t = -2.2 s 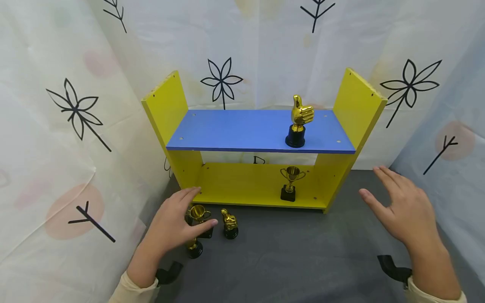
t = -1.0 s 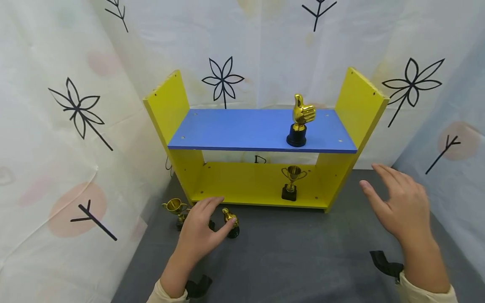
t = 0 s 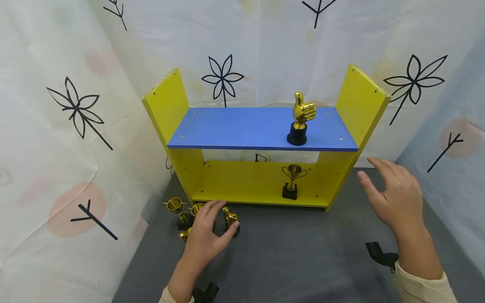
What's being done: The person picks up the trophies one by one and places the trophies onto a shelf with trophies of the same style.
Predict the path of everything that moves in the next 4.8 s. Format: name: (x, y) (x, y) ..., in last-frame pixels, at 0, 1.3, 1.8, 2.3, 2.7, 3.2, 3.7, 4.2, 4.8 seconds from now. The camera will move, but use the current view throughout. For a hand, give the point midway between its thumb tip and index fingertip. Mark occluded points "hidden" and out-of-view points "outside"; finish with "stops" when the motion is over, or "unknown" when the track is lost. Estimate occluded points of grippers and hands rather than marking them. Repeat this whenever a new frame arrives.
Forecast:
right hand: (364, 166) (365, 150) (363, 144) (360, 136) (358, 134) (355, 133) (354, 131) (354, 133) (355, 135)

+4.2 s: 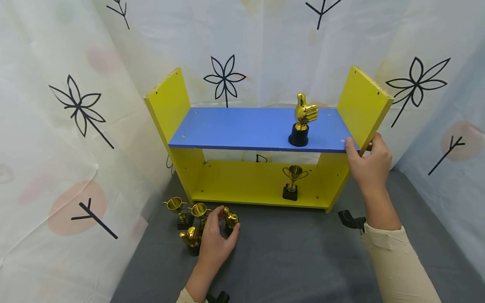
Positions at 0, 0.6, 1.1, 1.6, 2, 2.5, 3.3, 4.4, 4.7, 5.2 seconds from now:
left hand: (231, 217) (231, 218) (233, 219) (234, 219) (235, 217) (236, 216) (238, 213) (241, 208) (240, 205) (245, 194)

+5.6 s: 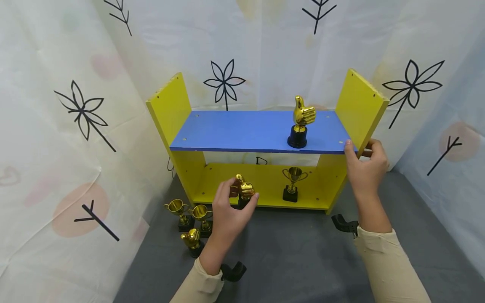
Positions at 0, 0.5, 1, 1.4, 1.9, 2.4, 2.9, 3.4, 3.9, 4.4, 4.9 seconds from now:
left hand: (248, 188) (251, 182) (251, 178) (252, 175) (254, 171) (254, 165) (256, 158) (257, 152) (259, 146) (259, 141) (259, 136)

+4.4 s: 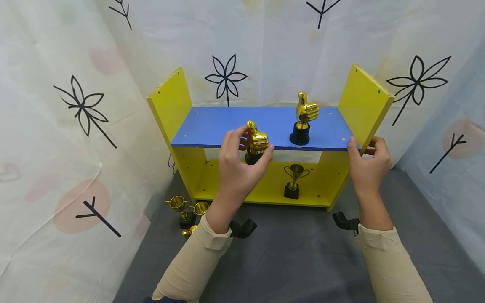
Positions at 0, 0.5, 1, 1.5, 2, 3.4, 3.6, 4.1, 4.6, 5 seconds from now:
left hand: (262, 138) (262, 132) (261, 127) (260, 122) (260, 119) (259, 112) (259, 111) (260, 110) stops

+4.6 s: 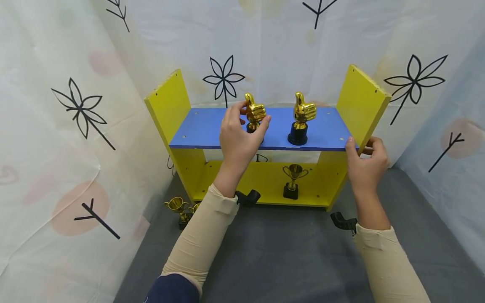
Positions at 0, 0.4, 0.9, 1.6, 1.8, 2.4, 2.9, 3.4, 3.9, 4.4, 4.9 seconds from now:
left hand: (259, 109) (260, 108) (259, 112) (254, 120) (252, 122) (246, 126) (238, 132) (231, 138) (226, 147) (224, 153) (216, 160)

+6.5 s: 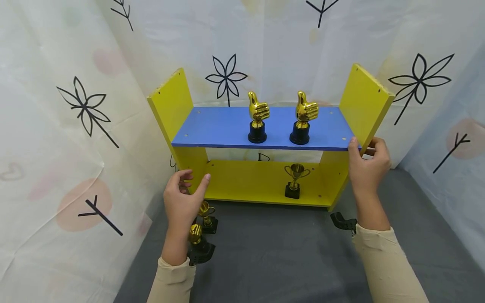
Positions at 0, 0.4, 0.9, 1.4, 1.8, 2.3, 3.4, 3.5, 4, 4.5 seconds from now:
left hand: (200, 175) (194, 178) (189, 182) (188, 188) (188, 191) (187, 199) (190, 210) (190, 212) (191, 215) (190, 216)

